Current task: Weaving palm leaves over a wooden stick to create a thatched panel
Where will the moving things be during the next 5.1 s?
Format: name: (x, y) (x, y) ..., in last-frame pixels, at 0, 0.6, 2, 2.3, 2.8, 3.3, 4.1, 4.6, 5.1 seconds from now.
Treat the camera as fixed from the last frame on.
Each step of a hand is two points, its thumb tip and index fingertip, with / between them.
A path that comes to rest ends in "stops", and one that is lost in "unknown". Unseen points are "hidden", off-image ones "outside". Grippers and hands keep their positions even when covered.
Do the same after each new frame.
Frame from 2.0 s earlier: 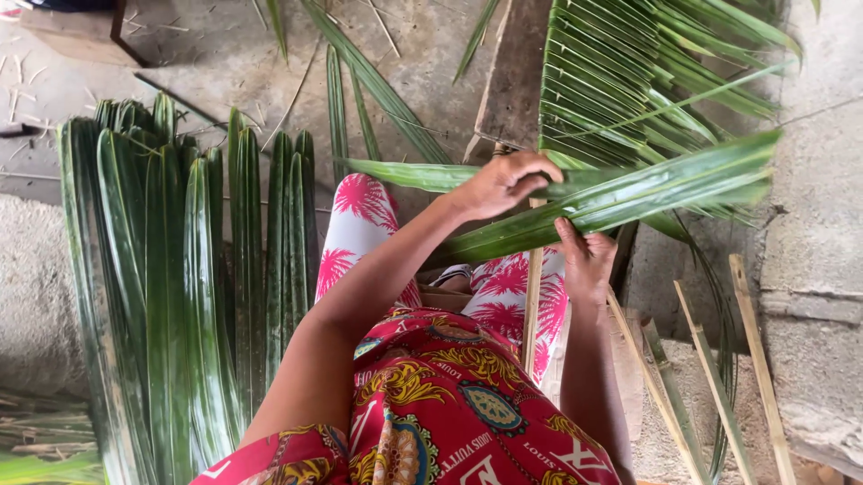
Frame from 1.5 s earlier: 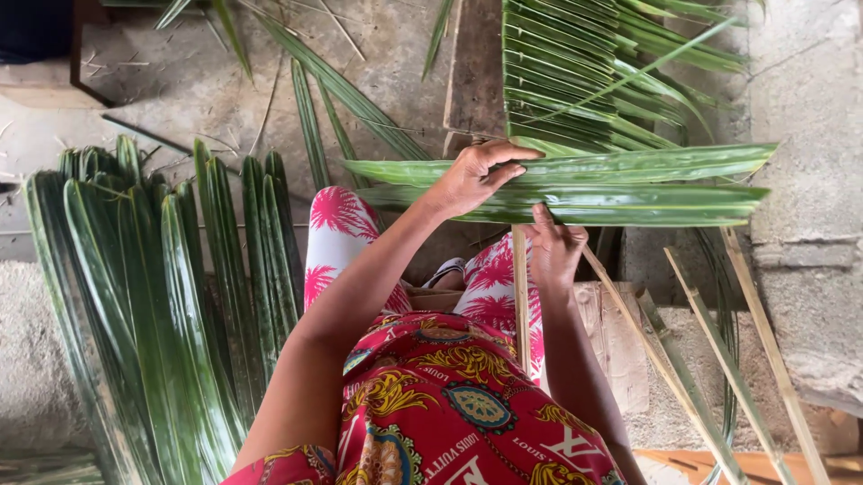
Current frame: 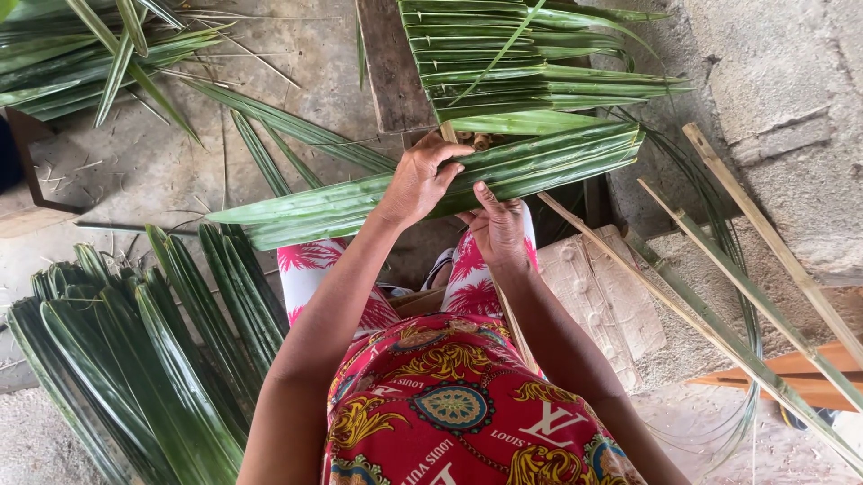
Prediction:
pair of overlapping palm leaves: (438, 186) (441, 189) (432, 196) (414, 186) (407, 186) (399, 178) (413, 179) (404, 156) (406, 154)
left hand: (464, 166)/(475, 149) (469, 173)/(482, 150) (466, 173)/(479, 152) (467, 191)/(470, 166) (454, 222)/(459, 177) (443, 194)/(440, 156) (451, 191)/(449, 152) (441, 168)/(442, 126) (459, 160)/(454, 127)
right hand: (478, 181)/(483, 174) (482, 186)/(488, 181) (492, 177)/(497, 176) (523, 168)/(518, 173) (517, 167)/(513, 173) (499, 146)/(496, 155) (494, 146)/(496, 158) (483, 133)/(487, 145) (478, 124)/(480, 139)

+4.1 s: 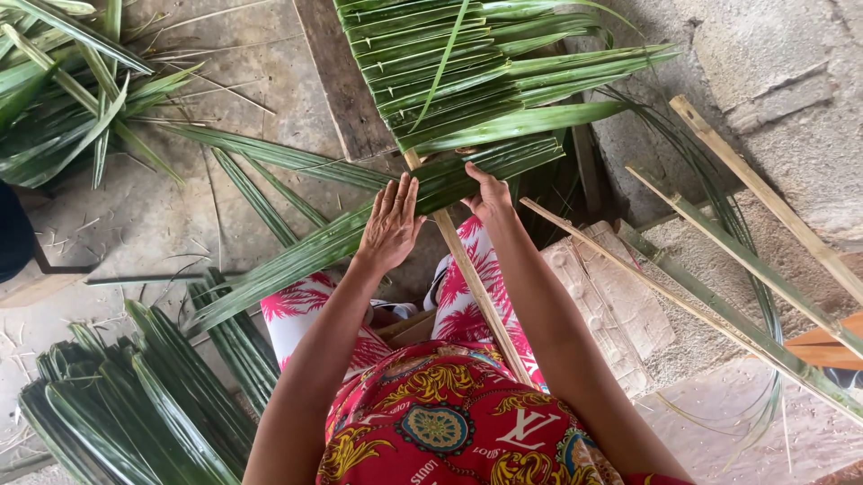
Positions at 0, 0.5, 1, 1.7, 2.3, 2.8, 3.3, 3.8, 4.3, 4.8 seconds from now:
pair of overlapping palm leaves: (384, 210) (374, 186) (373, 186) (370, 188) (377, 191) (421, 172) (453, 161) (494, 157) (510, 142) (502, 145)
left hand: (424, 219)/(414, 181) (410, 196)/(403, 155) (427, 186)/(416, 153) (404, 177)/(396, 158) (398, 180)/(386, 178) (427, 152)/(415, 180) (423, 157)/(419, 176) (423, 157)/(418, 168) stops
right hand: (464, 161)/(470, 170) (453, 147)/(461, 156) (443, 141)/(450, 154) (430, 148)/(443, 157) (431, 153)/(443, 159) (431, 157)/(443, 162) (430, 161)/(441, 166) (443, 148)/(447, 197) (474, 152)/(476, 163) (481, 151)/(481, 166)

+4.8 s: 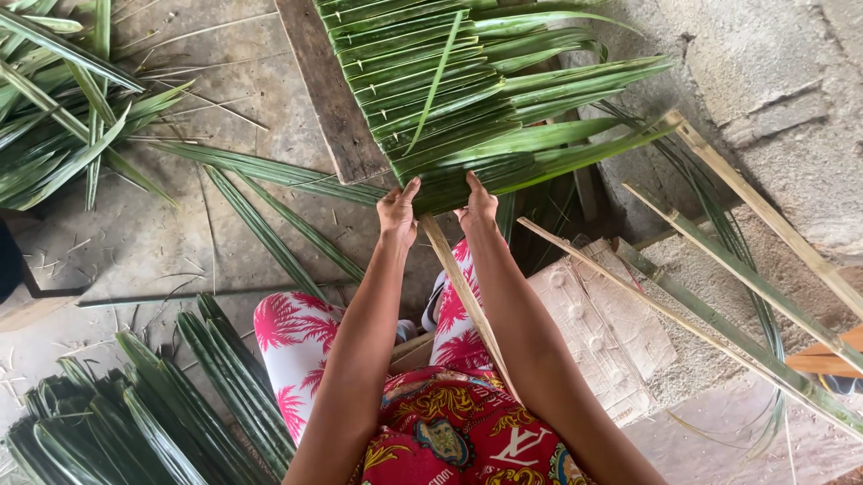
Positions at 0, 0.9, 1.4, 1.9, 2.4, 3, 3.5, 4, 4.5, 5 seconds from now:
thatched palm panel on wooden stick: (431, 92) (423, 96) (410, 101) (411, 94) (414, 93) (418, 86) stops
pair of overlapping palm leaves: (496, 170) (487, 176) (479, 179) (482, 168) (482, 163) stops
thin green stitching strip: (438, 78) (438, 78) (438, 78) (438, 78) (438, 78) (438, 78) (438, 78) (438, 78) (403, 99) (406, 134)
left hand: (416, 182)/(412, 190) (412, 213)/(428, 214) (408, 212)/(426, 217) (399, 212)/(425, 211) (396, 203)/(427, 205) (403, 162)/(402, 174) (400, 161)/(404, 174) (374, 134)/(382, 123) (365, 39)/(365, 19) (401, 138)/(400, 143)
right hand: (474, 175)/(475, 189) (457, 177)/(469, 196) (451, 179)/(462, 199) (458, 164)/(470, 180) (460, 158)/(471, 173) (453, 151)/(465, 167) (430, 154)/(436, 166) (417, 154)/(425, 163) (420, 156)/(434, 166) (416, 158)/(424, 165)

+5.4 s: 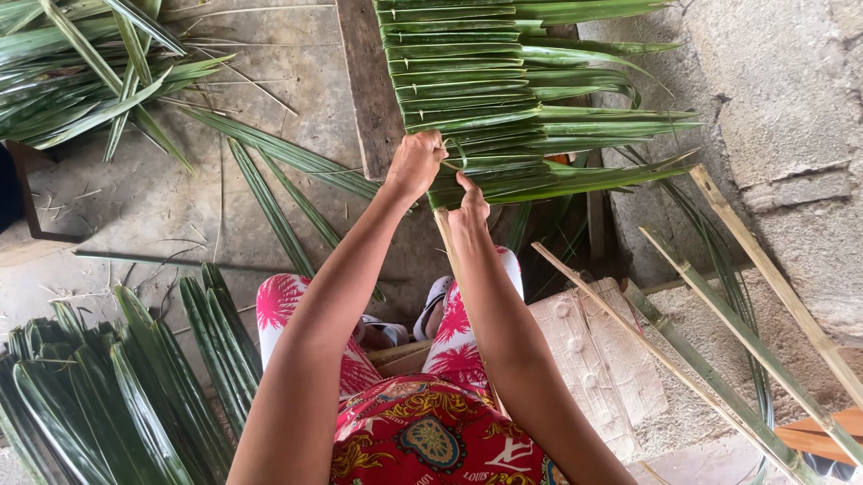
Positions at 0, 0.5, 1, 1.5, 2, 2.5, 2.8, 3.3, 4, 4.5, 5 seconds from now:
thin green stitching strip: (452, 155) (454, 171) (452, 187) (453, 170) (452, 173) (448, 169) (450, 170) (450, 172) (449, 167) (445, 168) (444, 197)
left hand: (445, 154)/(443, 157) (447, 166)/(446, 168) (441, 177)/(439, 180) (447, 163)/(440, 154) (432, 217)/(433, 225) (423, 202)/(423, 195) (437, 201)/(441, 205) (435, 200)/(435, 206) (434, 190)/(440, 195) (479, 194)/(478, 191) (472, 234)/(477, 233)
right hand: (452, 170)/(455, 176) (455, 170)/(459, 176) (456, 171)/(458, 181) (459, 173)/(459, 178) (464, 175)/(465, 179) (458, 169)/(463, 178) (458, 171)/(463, 181) (458, 173)/(464, 184) (455, 170)/(460, 179) (466, 171)/(469, 189) (458, 161)/(473, 177)

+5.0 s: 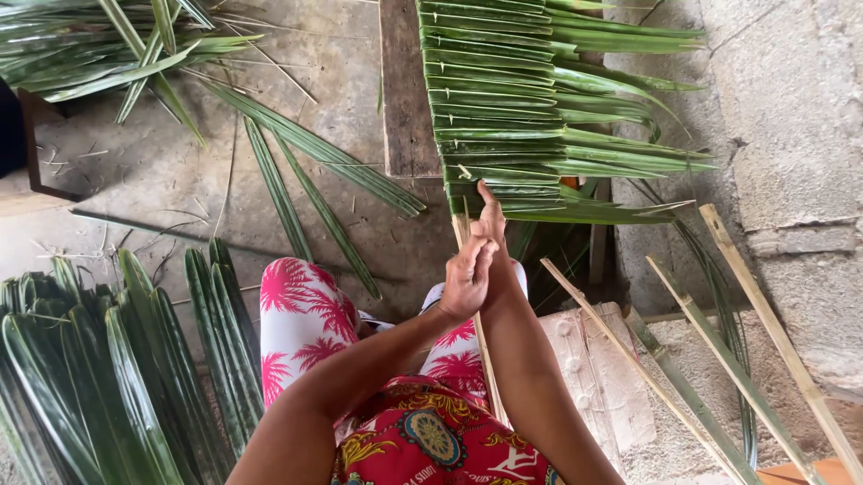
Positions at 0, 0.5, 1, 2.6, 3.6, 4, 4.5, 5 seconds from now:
thatched palm panel on wooden stick: (499, 110) (492, 110) (491, 104) (515, 137) (575, 85) (548, 35) (507, 44) (502, 50)
thin green stitching strip: (467, 209) (467, 243) (466, 241) hidden (523, 83) stops
left hand: (489, 248)/(494, 248) (500, 297)/(505, 300) (507, 303)/(509, 302) unknown
right hand: (480, 176)/(490, 193) (477, 185)/(482, 196) (476, 184)/(479, 197) (501, 233)/(473, 232) (523, 185)/(514, 214) (501, 122)/(493, 151) (473, 145)/(469, 170) (469, 164)/(464, 189)

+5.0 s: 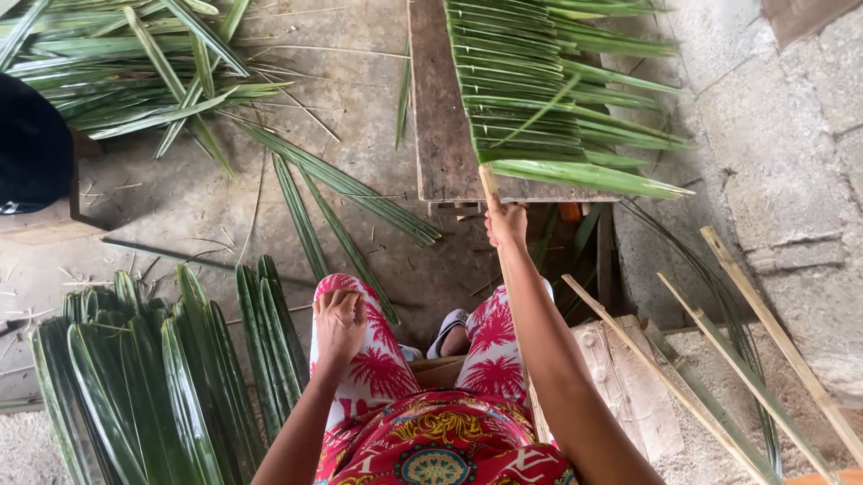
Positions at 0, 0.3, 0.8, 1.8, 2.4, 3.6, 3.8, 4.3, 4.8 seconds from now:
thatched palm panel on wooden stick: (523, 92) (519, 98) (512, 112) (487, 113) (492, 115) (472, 113) stops
single long palm leaf: hidden hidden hidden (275, 363) (275, 363) (270, 454) (296, 461) (323, 440) (317, 458)
left hand: (361, 300)/(364, 301) (362, 297)/(364, 301) (369, 293)/(365, 295) (286, 382)/(275, 383) (271, 364)/(256, 370) (279, 358)/(269, 349) (322, 347)/(316, 334) (271, 371)/(263, 368) (257, 395)/(236, 407)
right hand: (491, 191)/(486, 214) (498, 195)/(481, 215) (518, 243)/(491, 249) (516, 258)/(516, 245) (528, 250)/(514, 245) (540, 246)/(546, 238) (465, 270)/(463, 262) (352, 332)/(356, 333) (338, 362)/(342, 363)

